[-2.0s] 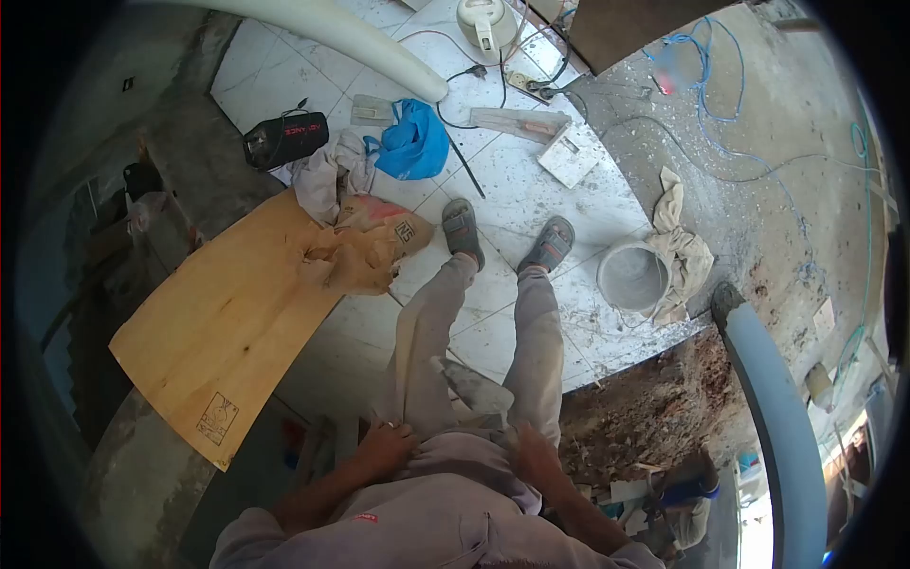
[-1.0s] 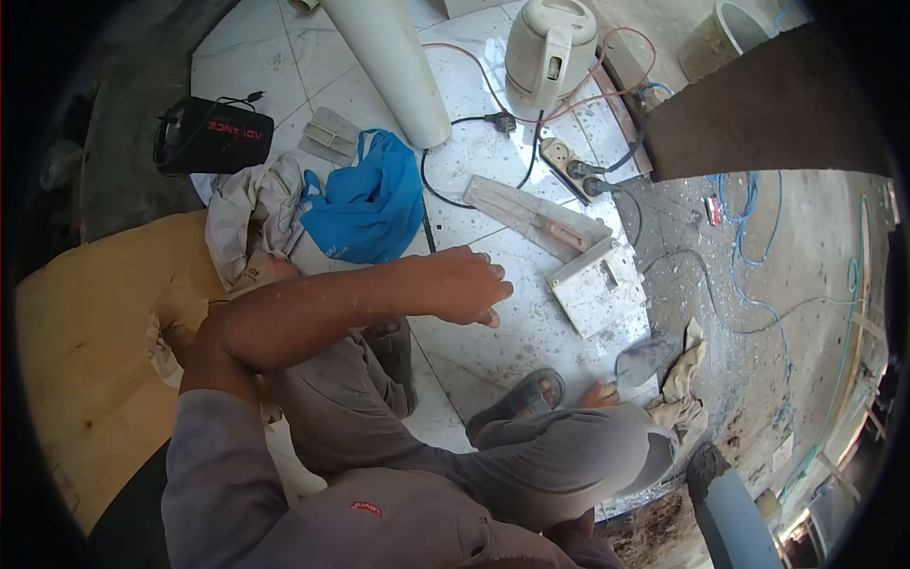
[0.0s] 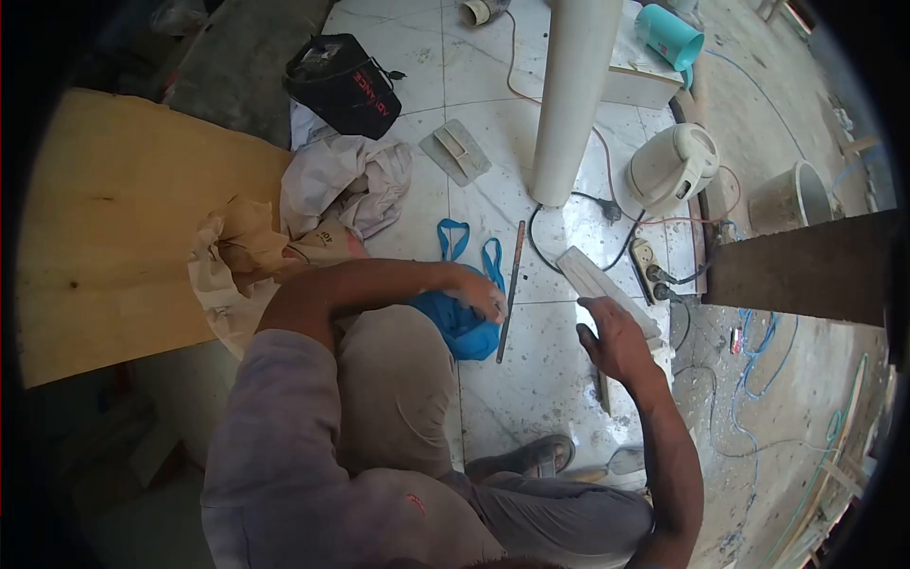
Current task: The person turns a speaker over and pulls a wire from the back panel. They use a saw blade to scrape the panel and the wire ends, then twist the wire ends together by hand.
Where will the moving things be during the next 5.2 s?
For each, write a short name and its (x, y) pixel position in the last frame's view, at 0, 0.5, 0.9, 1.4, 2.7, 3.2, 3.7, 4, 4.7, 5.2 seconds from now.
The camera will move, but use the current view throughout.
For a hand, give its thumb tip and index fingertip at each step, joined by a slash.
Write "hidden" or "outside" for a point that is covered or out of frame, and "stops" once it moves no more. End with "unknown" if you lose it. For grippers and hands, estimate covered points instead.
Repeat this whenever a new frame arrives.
black portable speaker: (343, 87) (345, 87) (345, 73) (470, 165) (627, 384) (589, 350) (567, 366) stops
blue fabric bag: (461, 316) (463, 342) stops
black speaker power cord with blue wire end: (381, 71) (381, 73) (389, 68) (510, 121) (596, 333) (577, 332) (619, 327) (626, 320) (604, 326) (600, 322)
left hand: (499, 318)/(499, 312) (339, 68)/(320, 58) (324, 58)/(319, 40) (397, 200)/(406, 181) (608, 369)/(632, 356) (548, 354)/(566, 327) (537, 349)/(557, 326) (557, 350)/(562, 326) (588, 337)/(597, 318) (579, 328)/(583, 316)
right hand: (583, 325)/(585, 299) (594, 340)/(597, 321) (601, 331)/(603, 309) (642, 299)/(645, 283) (631, 371)/(634, 350) (603, 363)/(601, 348) (615, 353)/(622, 334) (627, 347)/(634, 326) (618, 347)/(627, 326) (615, 349)/(622, 332)

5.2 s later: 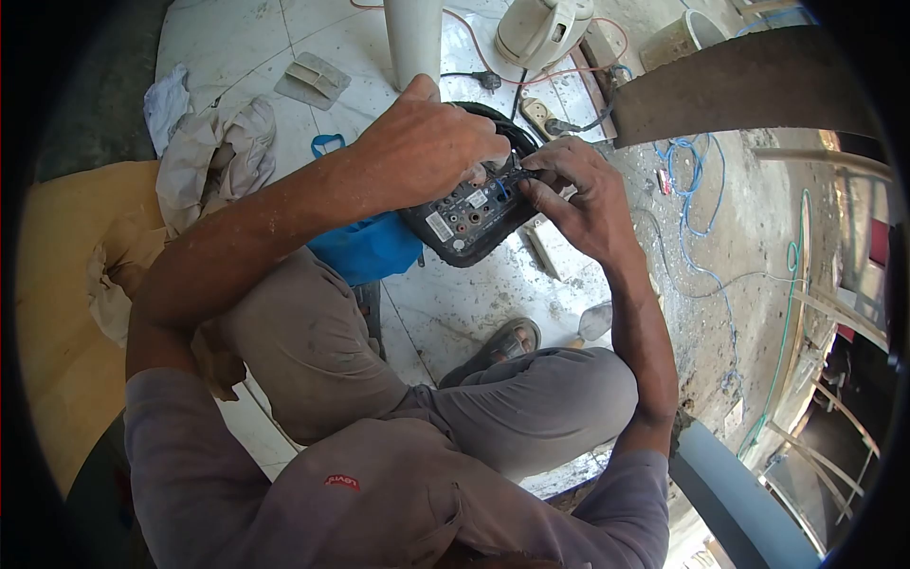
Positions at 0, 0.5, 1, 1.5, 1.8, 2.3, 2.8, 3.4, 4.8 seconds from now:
black speaker power cord with blue wire end: (506, 174) (499, 171) (495, 171) (510, 153) (484, 127) (458, 143) (454, 112) (491, 86) (512, 174)
left hand: (479, 173)/(479, 160) (454, 158)/(461, 152) (460, 156)/(464, 150) (478, 136)/(479, 117) (458, 108)/(456, 104) (443, 132)/(447, 140) (448, 117)/(462, 69) (484, 94)/(496, 52) (471, 178)/(478, 160)
right hand: (529, 183)/(531, 163) (527, 186)/(525, 163) (521, 188)/(515, 163) (529, 183)/(534, 159) (528, 184)/(527, 161) (484, 175)/(479, 159) (482, 153)/(486, 136) (502, 121)/(510, 99) (523, 190)/(525, 173)

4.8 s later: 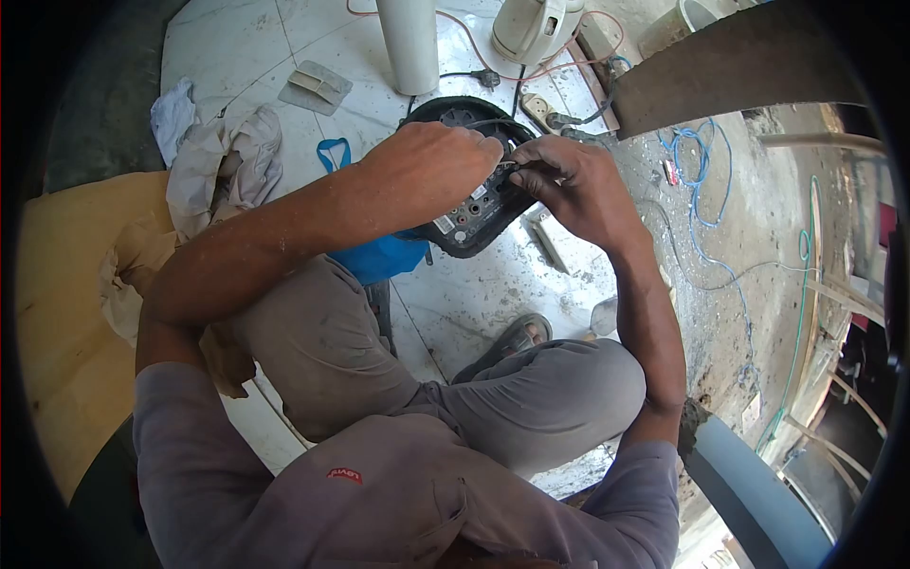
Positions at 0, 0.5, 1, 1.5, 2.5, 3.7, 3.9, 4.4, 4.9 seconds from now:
black speaker power cord with blue wire end: (506, 162) (510, 162) (509, 157) (517, 154) (521, 161) (531, 123) (532, 124) (509, 155) (514, 166)
left hand: (467, 169)/(472, 151) (489, 167)/(485, 150) (491, 160)/(482, 147) (497, 150)/(499, 130) (500, 155)/(499, 156) (534, 136)/(520, 105) (534, 139)/(521, 100) (476, 152)/(489, 133) (486, 174)/(482, 156)
right hand: (518, 178)/(519, 161) (530, 173)/(527, 153) (524, 166)/(519, 153) (529, 160)/(523, 147) (538, 183)/(562, 176) (546, 130)/(546, 110) (549, 132)/(547, 120) (530, 157)/(535, 146) (532, 170)/(536, 162)

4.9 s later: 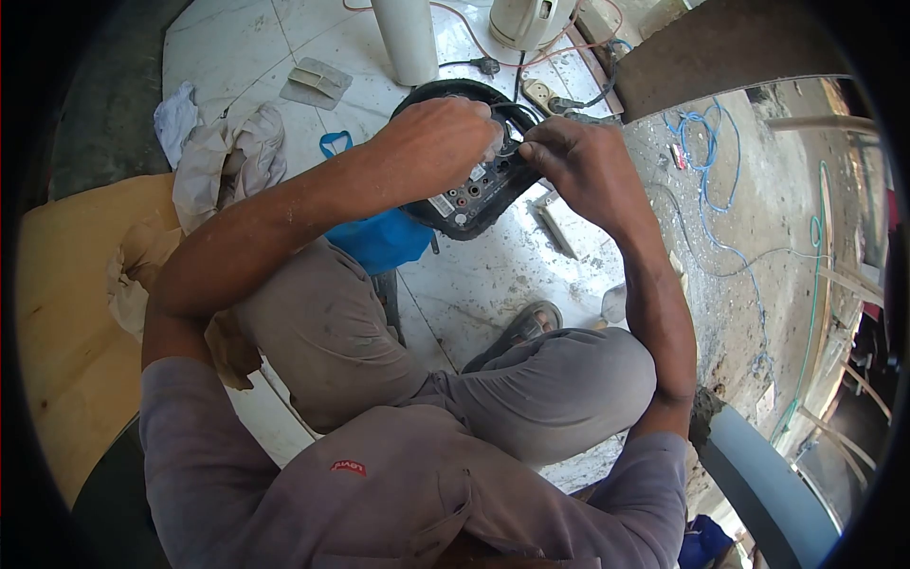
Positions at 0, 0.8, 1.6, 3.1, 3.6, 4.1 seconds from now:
black speaker power cord with blue wire end: (510, 145) (511, 140) (507, 137) (506, 144) (503, 146) (495, 135)
left hand: (483, 154)/(478, 137) (482, 152)/(474, 134) (474, 148)/(468, 133) (471, 152)/(462, 138) (470, 152)/(463, 138) (472, 126)/(468, 118)
right hand: (529, 148)/(533, 140) (533, 139)/(532, 136) (524, 135)/(529, 130) (528, 153)/(518, 125) (517, 160)/(523, 145) (525, 141)/(522, 134)

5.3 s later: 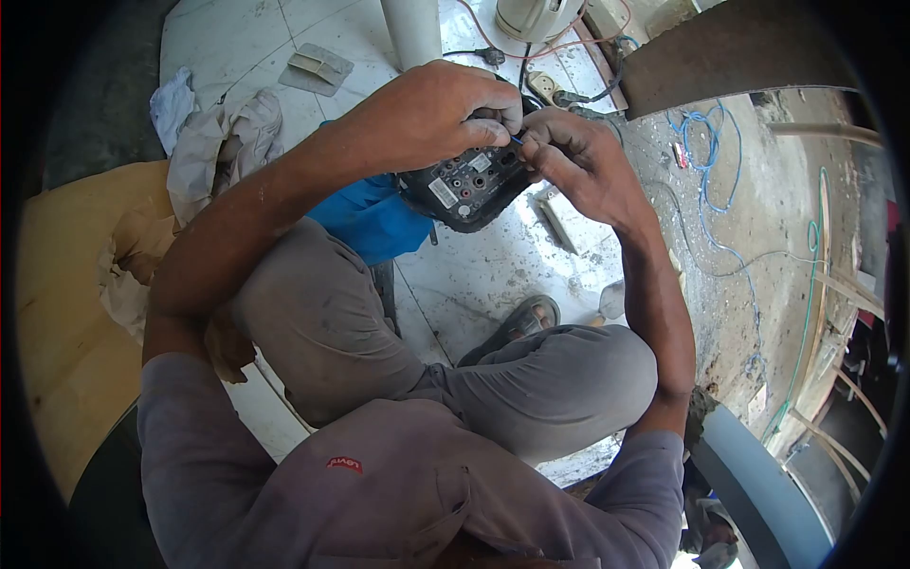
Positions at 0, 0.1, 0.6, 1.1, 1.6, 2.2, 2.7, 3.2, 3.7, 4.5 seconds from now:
black speaker power cord with blue wire end: (515, 138) (513, 133) (510, 126) (509, 124) (508, 125) (509, 121) (508, 121) (503, 120) (495, 117) (491, 122)
left hand: (499, 134)/(502, 118) (497, 127)/(496, 115) (496, 117)/(492, 106) (496, 116)/(494, 103) (496, 114)/(496, 95) (498, 114)/(491, 98) (498, 114)/(490, 100) (492, 109)/(485, 107) (484, 105)/(473, 107) (486, 114)/(473, 115)
right hand: (535, 151)/(529, 148) (537, 137)/(527, 141) (520, 134)/(514, 125) (523, 133)/(512, 133) (524, 132)/(509, 123) (525, 129)/(510, 127) (519, 131)/(517, 129) (520, 142)/(513, 125) (511, 144)/(509, 132) (504, 143)/(503, 129)

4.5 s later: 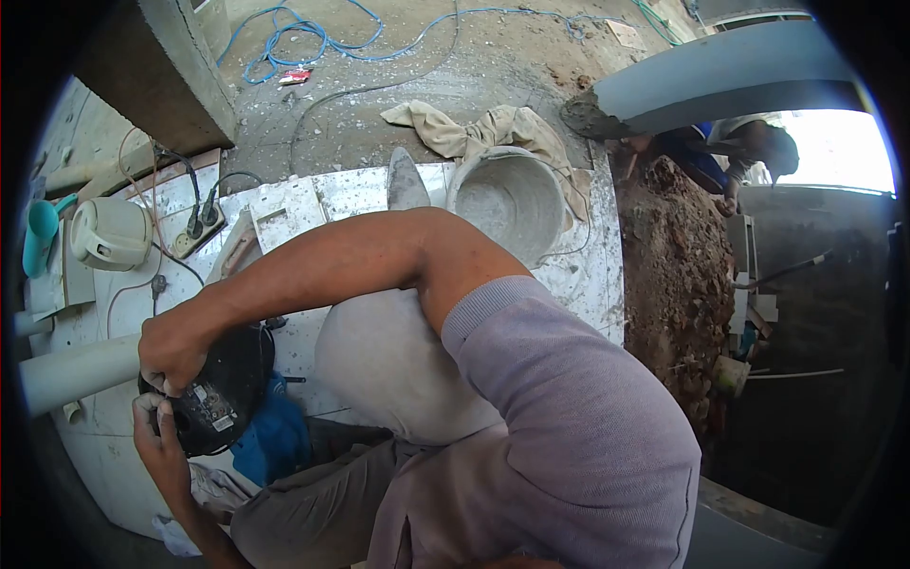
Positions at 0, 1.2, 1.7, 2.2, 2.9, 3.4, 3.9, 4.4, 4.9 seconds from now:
left hand: (159, 400)/(163, 404) (164, 400)/(166, 406) (159, 402)/(162, 407) (162, 404)/(161, 403) (168, 418)/(162, 410) (170, 420)/(165, 413) (171, 418)/(168, 412) (170, 416)/(166, 409) (168, 412)/(163, 404)
right hand: (176, 392)/(170, 381) (178, 393)/(173, 386) (176, 409)/(173, 391) (169, 392)/(169, 381) (175, 378)/(165, 396) (176, 385)/(161, 390) (168, 390)/(156, 382) (162, 398)/(154, 388) (159, 398)/(154, 391)

